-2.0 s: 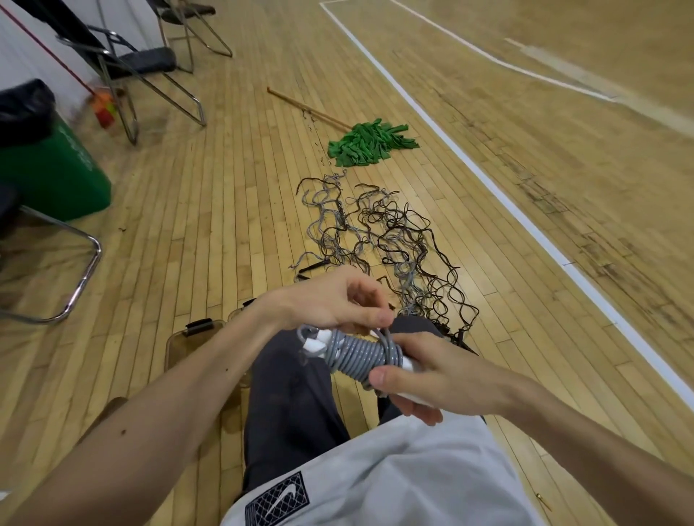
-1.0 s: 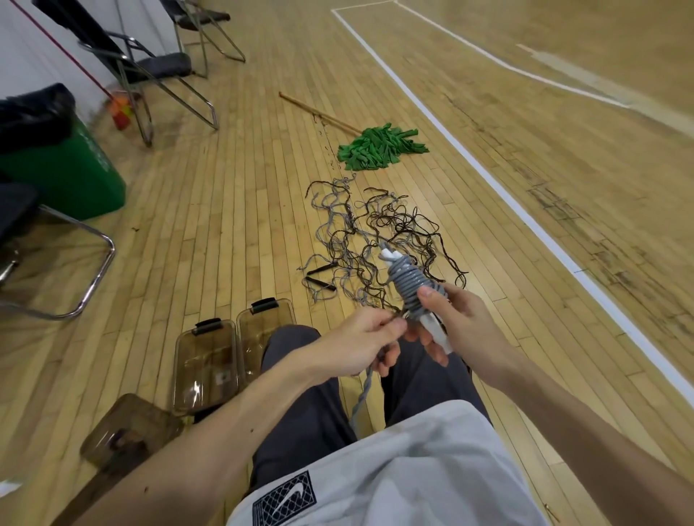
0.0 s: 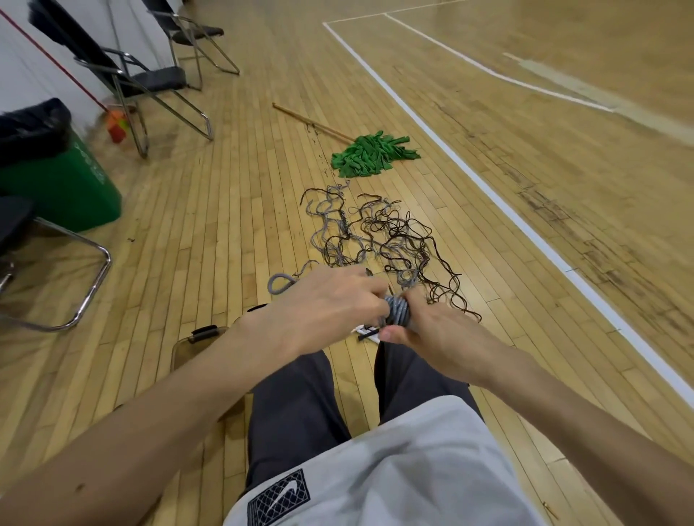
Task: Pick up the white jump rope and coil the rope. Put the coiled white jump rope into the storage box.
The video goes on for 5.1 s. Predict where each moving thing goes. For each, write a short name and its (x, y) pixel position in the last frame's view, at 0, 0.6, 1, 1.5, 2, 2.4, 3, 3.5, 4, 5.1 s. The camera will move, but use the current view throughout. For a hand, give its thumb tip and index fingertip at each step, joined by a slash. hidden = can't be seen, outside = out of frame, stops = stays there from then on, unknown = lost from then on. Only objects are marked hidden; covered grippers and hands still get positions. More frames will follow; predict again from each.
white-handled jump rope with grey cord: (397, 310) (363, 361) (371, 278) (353, 273) (223, 281) (199, 365) (220, 387) (229, 392) stops
white-handled jump rope with grey cord: hidden hidden (348, 332) (348, 332) (348, 332) (348, 332) (348, 332) (348, 332) (354, 329) (344, 348)
left hand: (377, 311)/(389, 307) (388, 351)/(353, 315) (360, 278)/(372, 295) (329, 280)/(351, 283) (212, 287)/(224, 288) (187, 365)/(189, 366) (213, 392)/(221, 391) (213, 359)/(219, 357) (324, 319)/(327, 321) (325, 321)/(327, 327)
right hand: (376, 331)/(402, 315) (366, 371)/(371, 362) (380, 273)/(381, 316) (342, 276)/(364, 289) (210, 265)/(228, 286) (196, 359)/(203, 371) (216, 386)/(218, 397) (217, 360)/(222, 368) (358, 327)/(359, 334) (345, 335)/(355, 340)

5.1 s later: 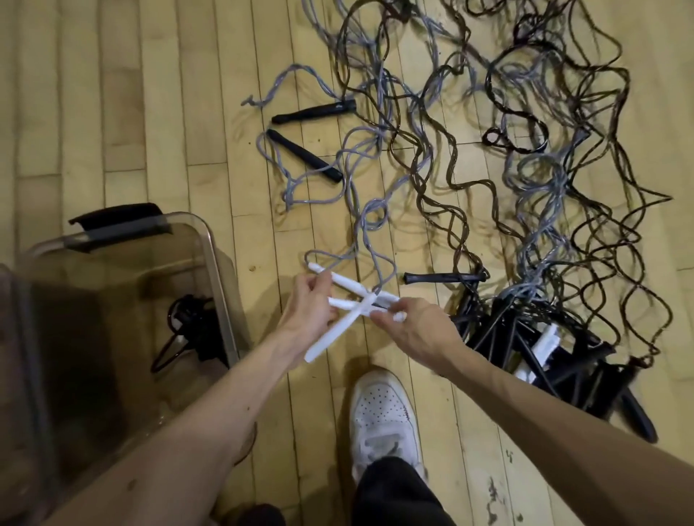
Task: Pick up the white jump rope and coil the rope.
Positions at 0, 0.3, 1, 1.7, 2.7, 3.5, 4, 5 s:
white-handled jump rope with grey cord: (352, 298) (347, 295) (332, 324) hidden hidden hidden hidden hidden
left hand: (328, 266)/(329, 278) (326, 264)/(309, 268) (312, 278)/(317, 278) unknown
right hand: (373, 308)/(389, 312) (373, 291)/(384, 307) (336, 338)/(345, 289) unknown

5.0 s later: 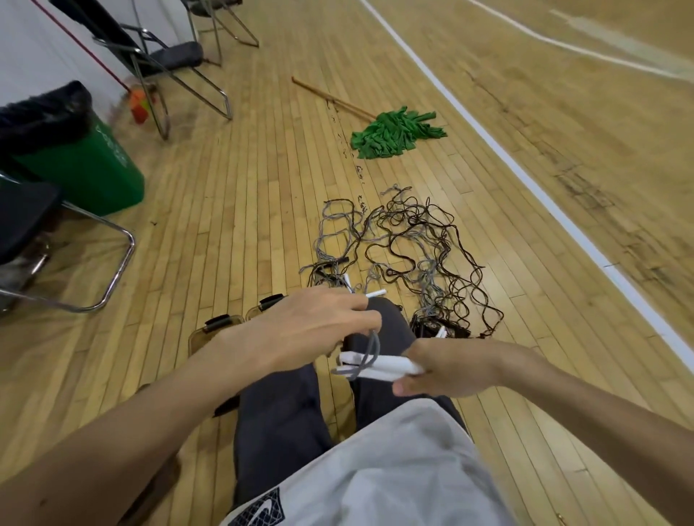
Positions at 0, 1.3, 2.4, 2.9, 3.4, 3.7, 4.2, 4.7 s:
white-handled jump rope with grey cord: (374, 365) (385, 316) (390, 383) (395, 341) (396, 309) (398, 284) (391, 315) (372, 349)
left hand: (330, 329)/(367, 332) (383, 340)/(378, 328) (420, 376)/(411, 360) (411, 307)/(396, 344) (394, 305)/(382, 344) (385, 307)/(381, 345) (382, 339)/(372, 343) (388, 329)/(381, 324)
right hand: (391, 384)/(418, 385) (394, 339)/(418, 355) (406, 400)/(443, 393) (409, 363)/(437, 364) (418, 313)/(432, 345) (410, 287)/(426, 325) (403, 311)/(434, 338) (382, 343)/(424, 365)

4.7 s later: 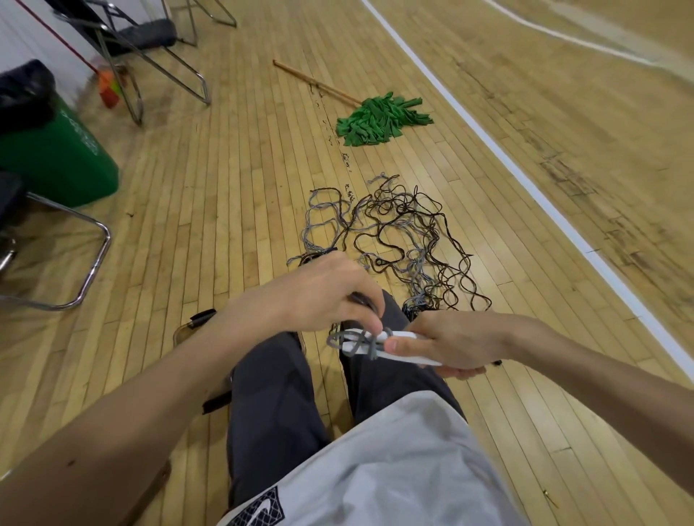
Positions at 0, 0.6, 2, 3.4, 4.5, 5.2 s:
white-handled jump rope with grey cord: (371, 345) (344, 363) (393, 278) (350, 367) (369, 308) (353, 383)
left hand: (388, 325)/(380, 319) (390, 283)/(381, 303) (383, 329)/(364, 342) (378, 325)/(379, 334) (366, 352)/(360, 365) (372, 367)/(367, 343)
right hand: (381, 338)/(425, 360) (361, 359)/(403, 378) (402, 276)/(425, 312) (358, 355)/(400, 391) (375, 329)/(392, 335) (375, 403)/(406, 394)

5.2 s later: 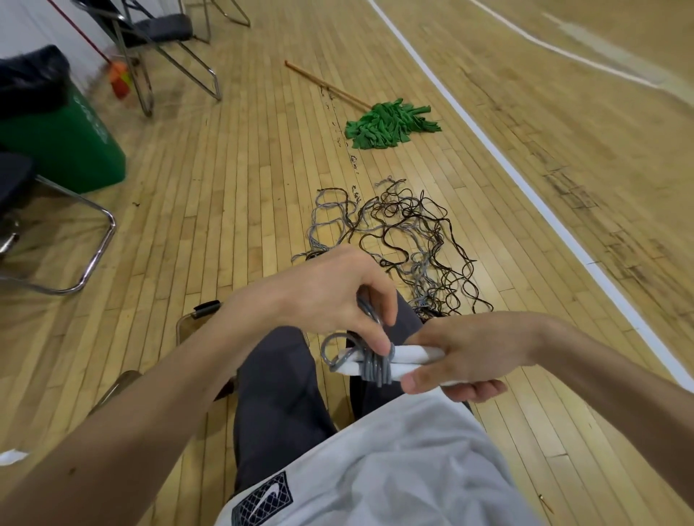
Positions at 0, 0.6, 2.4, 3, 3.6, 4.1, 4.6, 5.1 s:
white-handled jump rope with grey cord: (376, 363) (381, 276) (342, 323) hidden hidden hidden hidden hidden
left hand: (397, 347)/(392, 326) (397, 246)/(412, 256) (438, 226)/(357, 182) unknown
right hand: (398, 383)/(428, 376) (399, 323)/(422, 317) (374, 356)/(416, 361) unknown

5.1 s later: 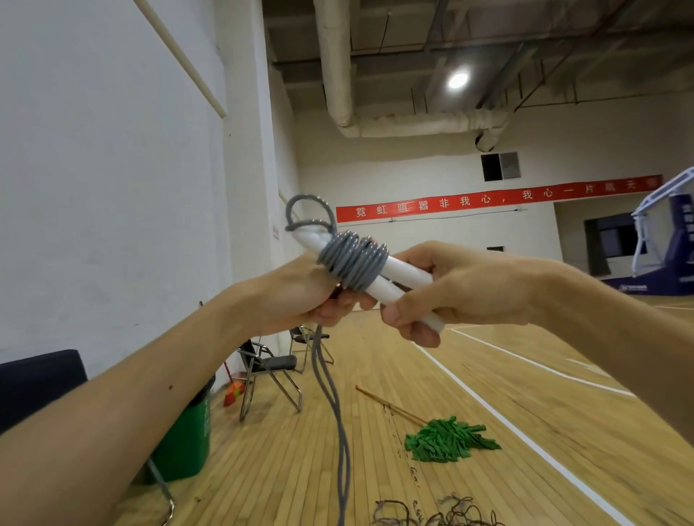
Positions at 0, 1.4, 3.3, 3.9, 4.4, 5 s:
white-handled jump rope with grey cord: (356, 261) (391, 349) (340, 266) (383, 268) (388, 314) (362, 385)
left hand: (368, 272)/(367, 301) (382, 333)/(377, 340) (361, 280)/(365, 305) (389, 308)/(398, 337) (377, 330)/(367, 319) (385, 357)/(353, 342)
right hand: (381, 323)/(368, 316) (413, 373)/(422, 372) (363, 308)/(367, 305) (396, 293)/(407, 297) (393, 333)/(412, 339) (392, 404)/(413, 395)

